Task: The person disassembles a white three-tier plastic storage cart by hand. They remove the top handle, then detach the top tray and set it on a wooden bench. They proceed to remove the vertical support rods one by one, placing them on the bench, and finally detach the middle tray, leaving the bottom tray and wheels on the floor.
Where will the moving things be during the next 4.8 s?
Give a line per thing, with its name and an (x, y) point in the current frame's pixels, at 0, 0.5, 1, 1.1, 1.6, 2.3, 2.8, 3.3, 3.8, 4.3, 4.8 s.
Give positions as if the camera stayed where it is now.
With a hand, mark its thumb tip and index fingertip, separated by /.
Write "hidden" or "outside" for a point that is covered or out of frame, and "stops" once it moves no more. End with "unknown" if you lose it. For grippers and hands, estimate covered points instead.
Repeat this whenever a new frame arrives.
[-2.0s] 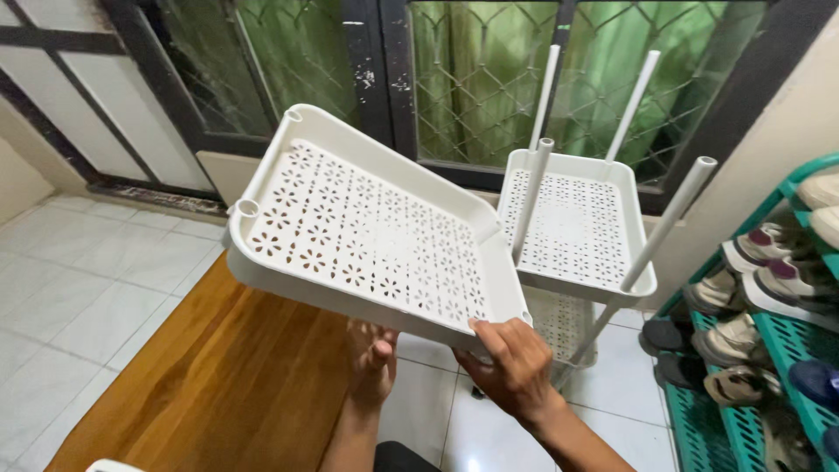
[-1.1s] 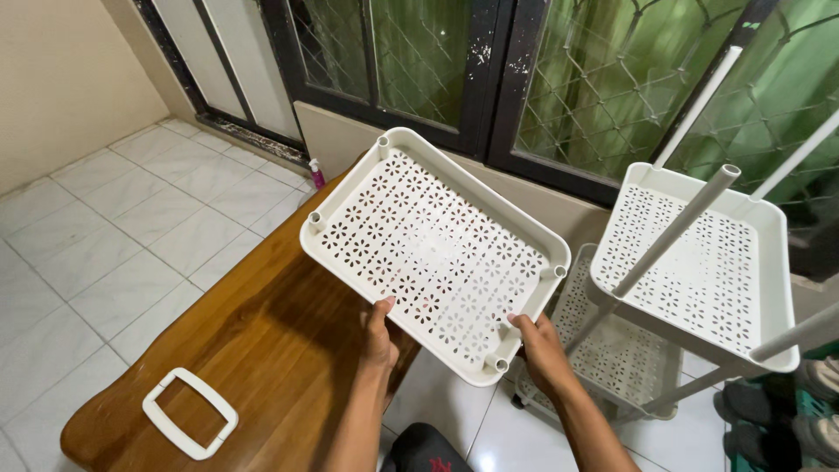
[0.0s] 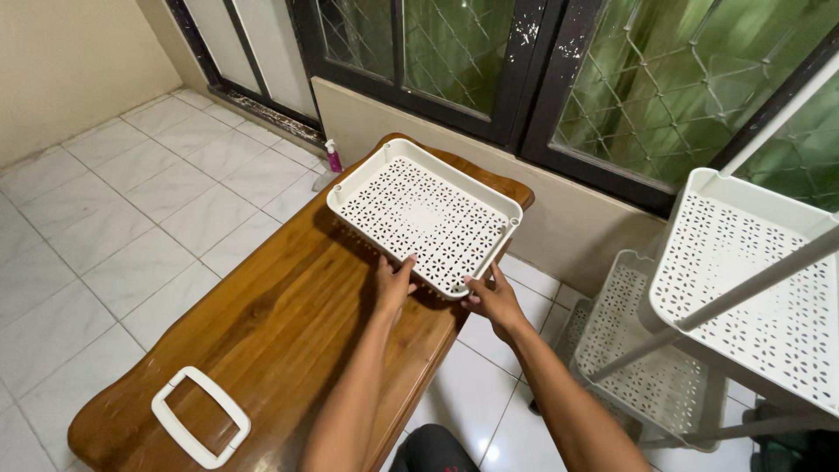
white perforated plastic tray: (422, 215) (425, 200) (422, 194) (419, 191) (428, 190) stops
white plastic support rod: (763, 278) (763, 278) (763, 278) (763, 278) (763, 278) (763, 278) (763, 278) (763, 278) (763, 278) (738, 259) (738, 261)
left hand: (413, 259)/(392, 249) (421, 240)/(391, 231) (417, 236)/(394, 225) (417, 236)/(396, 223) (427, 246)/(415, 225) (430, 254)/(430, 224) (481, 273)/(483, 246) (661, 325)/(672, 287) (678, 322)/(677, 302) stops
right hand: (466, 280)/(485, 257) (467, 254)/(487, 237) (471, 243)/(475, 237) (471, 240)/(474, 239) (469, 246)/(486, 238) (453, 274)/(471, 238) (534, 296)/(551, 257) (792, 393)/(832, 380) (823, 392)/outside (813, 385)/(823, 385) (815, 385)/(827, 381)

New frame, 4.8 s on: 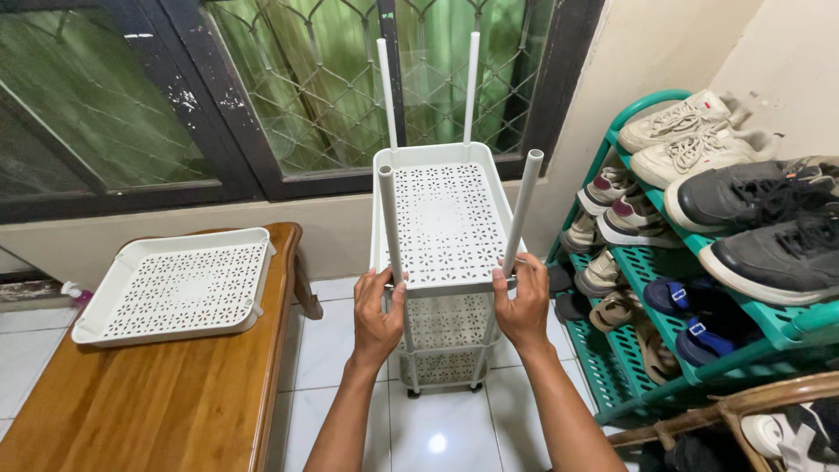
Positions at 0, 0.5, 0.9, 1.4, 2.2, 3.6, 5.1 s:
white plastic support rod: (392, 226) (380, 224) (395, 200) (441, 245) (442, 241) (297, 291) outside
left hand: (401, 286)/(400, 272) (404, 278)/(399, 268) (401, 276)/(397, 263) (383, 277)/(388, 265) (386, 286)/(385, 270) (305, 283)/(295, 257) outside
right hand: (495, 271)/(502, 263) (497, 273)/(503, 265) (499, 275)/(526, 256) (467, 240)/(458, 228) (464, 236)/(455, 224) (348, 335)/(340, 324) outside

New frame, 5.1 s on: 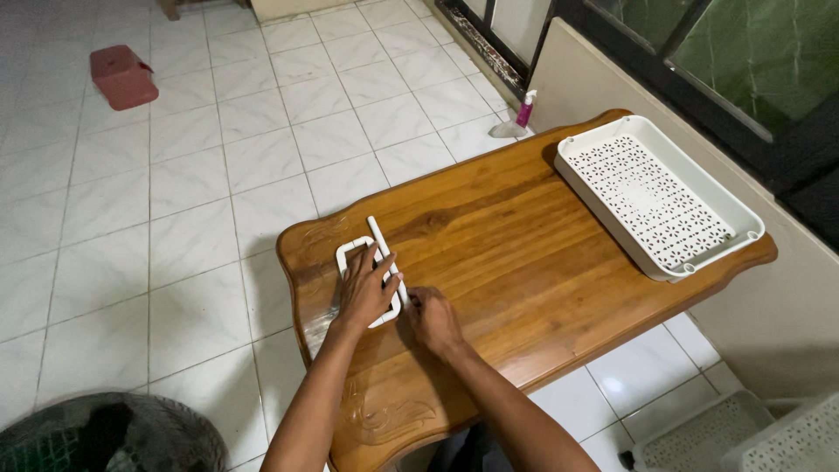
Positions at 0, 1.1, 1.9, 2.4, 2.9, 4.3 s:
left hand: (401, 276)/(393, 254) (520, 293)/(518, 268) outside outside outside outside
right hand: (409, 305)/(409, 292) (577, 324)/(579, 308) outside outside outside outside

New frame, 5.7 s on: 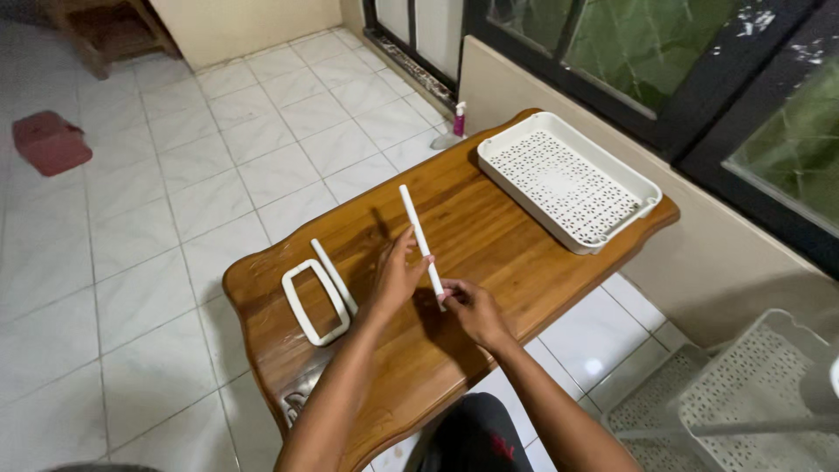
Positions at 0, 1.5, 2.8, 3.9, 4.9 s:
white tiered storage cart: (747, 400) (747, 400) (747, 400) (735, 383) (734, 382)
white plastic support rod: (423, 248) (344, 269) (356, 287) hidden hidden
left hand: (431, 256)/(414, 223) (359, 287)/(344, 266) (514, 288)/(514, 266) (820, 401)/outside (810, 378)/(836, 354)
right hand: (442, 296)/(439, 285) (369, 306)/(368, 294) (595, 315)/(600, 298) outside outside

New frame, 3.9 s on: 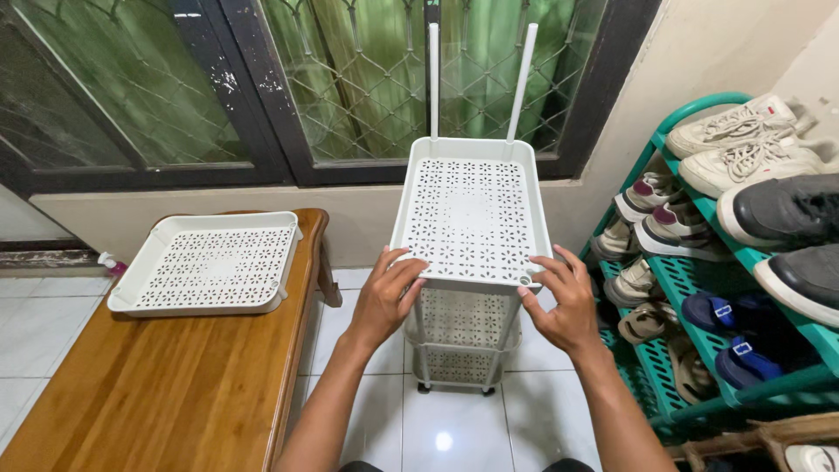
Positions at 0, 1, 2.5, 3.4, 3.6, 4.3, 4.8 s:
white tiered storage cart: (465, 262) (464, 262) (469, 255) (463, 256) (461, 260) (471, 254) (486, 249)
left hand: (421, 282)/(425, 264) (407, 274)/(402, 250) (388, 267)/(374, 239) (435, 270)/(430, 250) (417, 249)/(412, 241) (396, 205)/(391, 196) (419, 222)/(413, 202)
right hand: (522, 290)/(533, 281) (512, 289)/(508, 256) (550, 262)/(573, 242) (581, 234)/(561, 226) (565, 264)/(556, 251) (482, 305)/(480, 285) (478, 290)/(472, 268)

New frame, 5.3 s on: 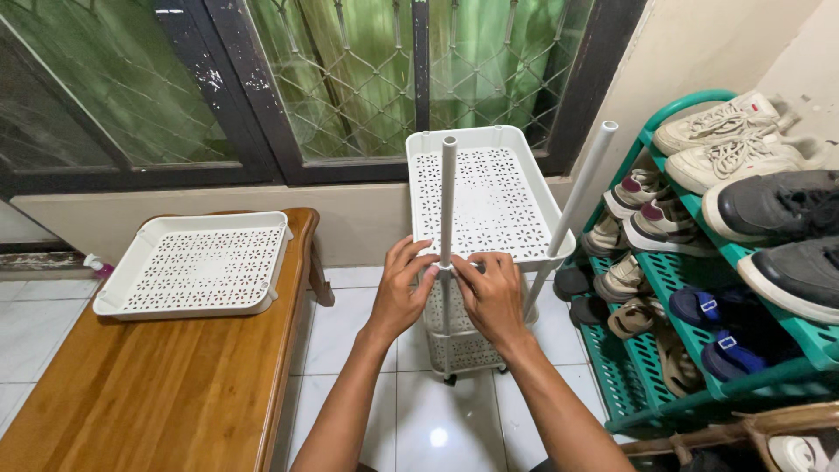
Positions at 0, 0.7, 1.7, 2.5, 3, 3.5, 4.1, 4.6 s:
white plastic support rod: (447, 201) (447, 201) (438, 204) (438, 201) (438, 200) (438, 195) (446, 212) (461, 254)
left hand: (434, 271)/(437, 259) (444, 281)/(433, 263) (434, 249)/(432, 230) (435, 234)/(442, 213) (436, 231)/(444, 214) (437, 224)/(450, 210) (443, 232)/(451, 220) (463, 263)/(465, 247)
right hand: (457, 276)/(452, 257) (492, 273)/(491, 260) (477, 279)/(482, 262) (441, 266)/(439, 256) (439, 267)/(442, 255) (438, 263)/(448, 248) (454, 290)/(450, 273) (469, 323)/(465, 308)

